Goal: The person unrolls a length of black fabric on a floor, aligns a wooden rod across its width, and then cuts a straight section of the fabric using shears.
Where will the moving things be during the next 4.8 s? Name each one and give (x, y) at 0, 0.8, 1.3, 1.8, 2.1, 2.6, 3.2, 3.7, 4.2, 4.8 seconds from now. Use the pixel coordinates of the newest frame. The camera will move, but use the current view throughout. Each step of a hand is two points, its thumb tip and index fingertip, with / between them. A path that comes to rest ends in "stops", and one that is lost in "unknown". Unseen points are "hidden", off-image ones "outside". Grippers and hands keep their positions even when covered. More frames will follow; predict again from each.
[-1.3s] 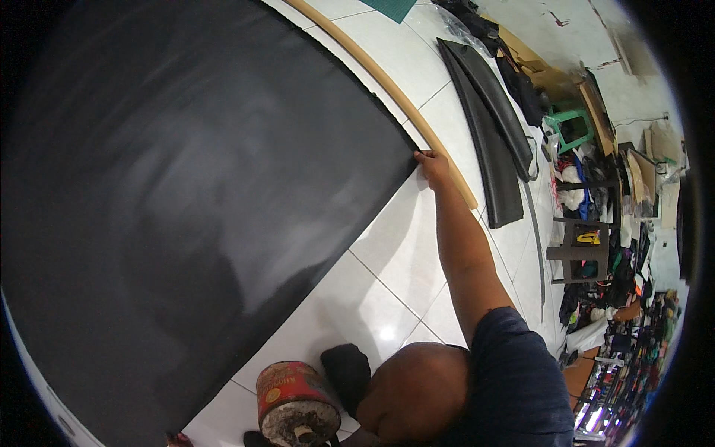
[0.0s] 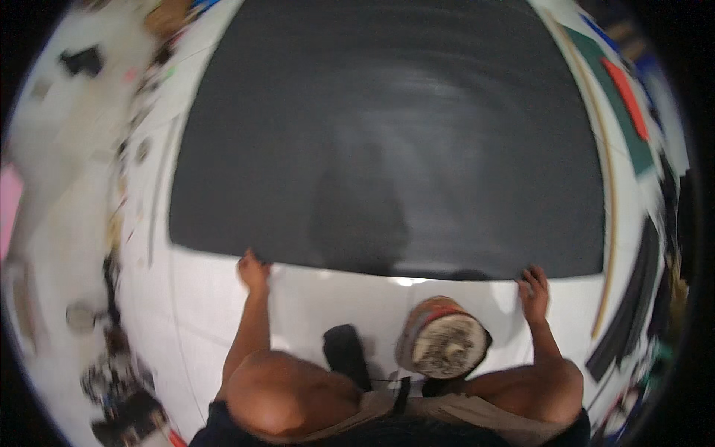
large black fabric sheet: (391, 106) (349, 112) (426, 106) (380, 38) stops
red cement-filled can: (444, 339) (444, 339) (444, 339) (439, 336) (439, 324) (471, 246) (478, 237) stops
left hand: (248, 248)/(254, 255) (247, 252)/(250, 258) (337, 272)/(334, 251) (340, 271)/(336, 247) (334, 274)/(332, 249) (339, 274)/(336, 247) (351, 256)/(342, 238) (532, 314)/(490, 298) (651, 269)/(622, 282) unknown
right hand: (523, 285)/(526, 274) (525, 279)/(530, 269) (518, 278)/(524, 268) (447, 363)/(458, 346) (449, 338)/(465, 327) (476, 256)/(496, 253) (502, 258)/(513, 235) unknown

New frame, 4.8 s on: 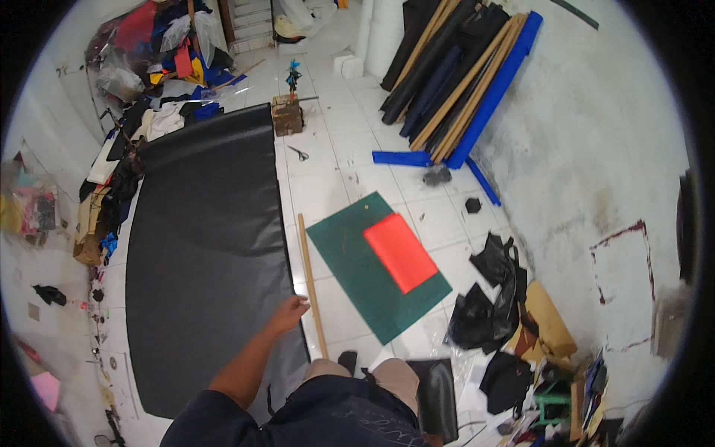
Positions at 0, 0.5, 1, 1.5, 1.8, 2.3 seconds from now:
left hand: (309, 305)/(305, 301) (273, 329)/(270, 331) (291, 237)/(287, 245) (300, 169)/(294, 177) (355, 141)/(359, 144) (351, 224)/(357, 225)
right hand: (422, 428)/(421, 431) (474, 282)/(477, 285) (342, 152)/(343, 150) (309, 128)/(306, 129) (330, 102)/(334, 106) (283, 164)/(281, 166)

